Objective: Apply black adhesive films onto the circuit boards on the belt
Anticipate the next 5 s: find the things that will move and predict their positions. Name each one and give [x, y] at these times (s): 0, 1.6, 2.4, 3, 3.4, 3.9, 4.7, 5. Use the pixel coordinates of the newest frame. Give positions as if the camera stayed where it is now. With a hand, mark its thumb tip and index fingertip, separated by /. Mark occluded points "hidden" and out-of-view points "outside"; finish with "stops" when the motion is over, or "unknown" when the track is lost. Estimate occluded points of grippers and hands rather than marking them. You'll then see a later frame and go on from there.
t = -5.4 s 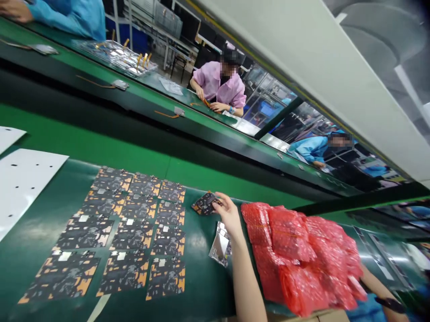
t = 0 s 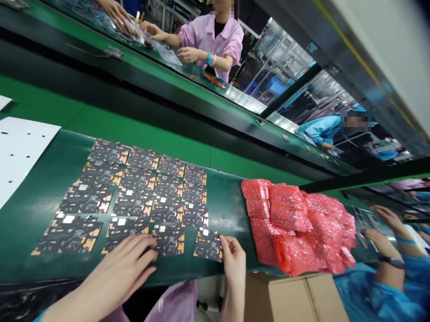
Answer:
black and orange circuit board: [208, 245] [196, 249] hidden hidden hidden [191, 248] stops
black and orange circuit board: [125, 233] [119, 243] [97, 260] [97, 260] [97, 260] hidden hidden hidden
white backing sheet: [21, 161] [21, 161] outside outside hidden hidden hidden hidden
left hand: [153, 262]/[156, 258] [140, 269]/[146, 215] [37, 184]/[23, 174] outside outside outside outside/[26, 292] [8, 320]/[42, 274]
right hand: [222, 235]/[220, 245] [167, 236]/[169, 213] unknown

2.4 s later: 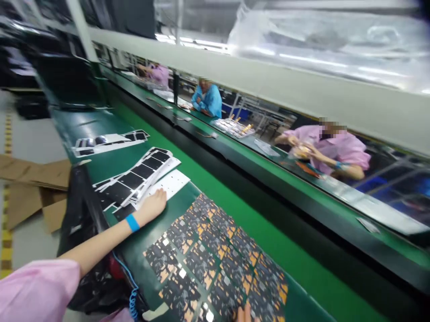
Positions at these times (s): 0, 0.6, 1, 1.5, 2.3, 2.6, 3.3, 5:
white backing sheet: [165, 189] [146, 220] [121, 228] hidden outside outside hidden [128, 283]
black adhesive film: [124, 212] [116, 229] [108, 250] [86, 303] [133, 314] [138, 313] [155, 305] outside
left hand: [169, 202]/[168, 194] [145, 236]/[150, 220] [123, 234]/[131, 234] [112, 271]/[122, 273] [144, 300]/[159, 280] [152, 293]/[164, 273] [160, 290]/[168, 284] [146, 239]/[151, 235]

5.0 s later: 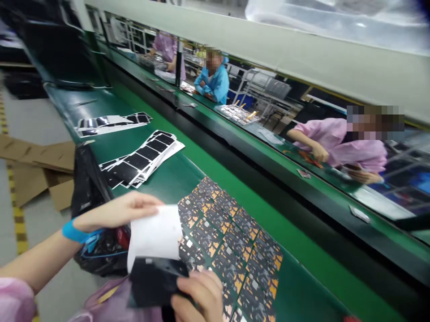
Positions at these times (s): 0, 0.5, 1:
white backing sheet: [155, 234] [110, 220] hidden
black adhesive film: [157, 282] [192, 260] [214, 246]
left hand: [158, 210]/[160, 210] [115, 212]/[109, 214] [185, 254]/[190, 227]

